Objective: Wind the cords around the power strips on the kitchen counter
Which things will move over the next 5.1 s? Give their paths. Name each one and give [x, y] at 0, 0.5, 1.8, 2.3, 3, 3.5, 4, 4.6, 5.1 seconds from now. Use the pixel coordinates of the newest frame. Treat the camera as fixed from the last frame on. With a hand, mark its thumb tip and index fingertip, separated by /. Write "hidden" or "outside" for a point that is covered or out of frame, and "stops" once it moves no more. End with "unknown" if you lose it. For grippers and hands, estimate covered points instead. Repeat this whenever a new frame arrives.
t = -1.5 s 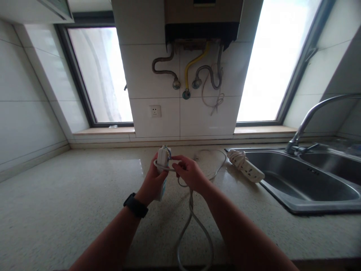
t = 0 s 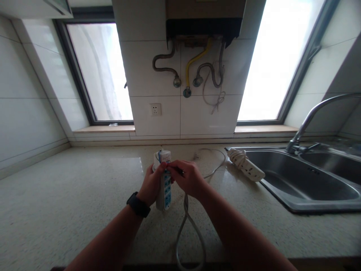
white power strip with blue sockets and grey cord: [164, 182] [161, 181] [162, 198] [170, 172] [163, 168] [168, 174] [168, 180] [170, 181] [176, 167]
left hand: [165, 163]/[169, 168] [160, 162]/[165, 161] [155, 169]/[185, 178] [162, 162]/[159, 150] [173, 173]/[160, 149] [173, 180]/[173, 162] [166, 187]/[176, 167] [166, 184]/[178, 168] [176, 175]/[169, 155]
right hand: [169, 169]/[166, 170] [172, 174]/[173, 172] [172, 185]/[163, 165] [173, 168]/[172, 151] [175, 171]/[173, 161] [181, 171]/[186, 177] [179, 172]/[177, 164] [183, 179]/[175, 162] [177, 171]/[179, 161]

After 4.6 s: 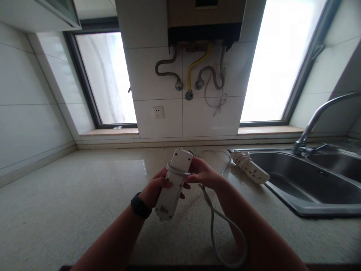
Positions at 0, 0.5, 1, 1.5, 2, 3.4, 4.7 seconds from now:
white power strip with blue sockets and grey cord: [174, 183] [179, 169] [174, 170] [177, 179] [175, 181] [178, 169] [175, 169]
left hand: [170, 186]/[182, 170] [179, 176]/[172, 157] [181, 186]/[179, 170] [176, 200]/[184, 190] [171, 195]/[188, 185] unknown
right hand: [186, 181]/[179, 164] [180, 172]/[182, 163] [183, 173]/[182, 156] [185, 179]/[185, 166] [184, 177]/[180, 167] [188, 171]/[184, 152] [174, 178]/[177, 170]

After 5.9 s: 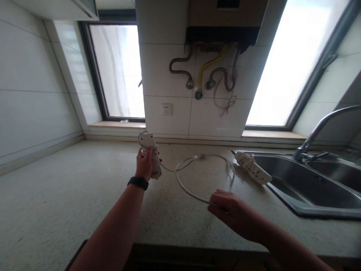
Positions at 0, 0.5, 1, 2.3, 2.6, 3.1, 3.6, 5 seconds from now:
white power strip with blue sockets and grey cord: [150, 155] [131, 153] [143, 155] [173, 163] [168, 162] [168, 161] [166, 160] [184, 203]
left hand: [152, 147]/[152, 148] [131, 147]/[132, 148] [142, 147]/[145, 148] [182, 160]/[178, 162] [176, 156]/[173, 160] [176, 158]/[171, 157] [174, 157]/[169, 156] unknown

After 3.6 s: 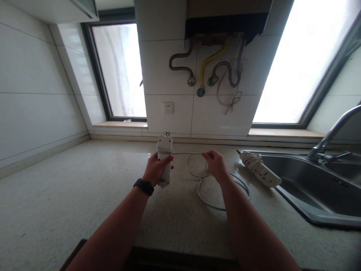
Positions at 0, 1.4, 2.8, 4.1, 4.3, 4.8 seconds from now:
white power strip with blue sockets and grey cord: [165, 160] [179, 207] [182, 167] [182, 167] [184, 170] [192, 164]
right hand: [202, 151]/[204, 157] [196, 202]/[187, 192] [190, 158]/[185, 161] [194, 159]/[190, 158] [197, 167]/[186, 158] [199, 157]/[195, 157]

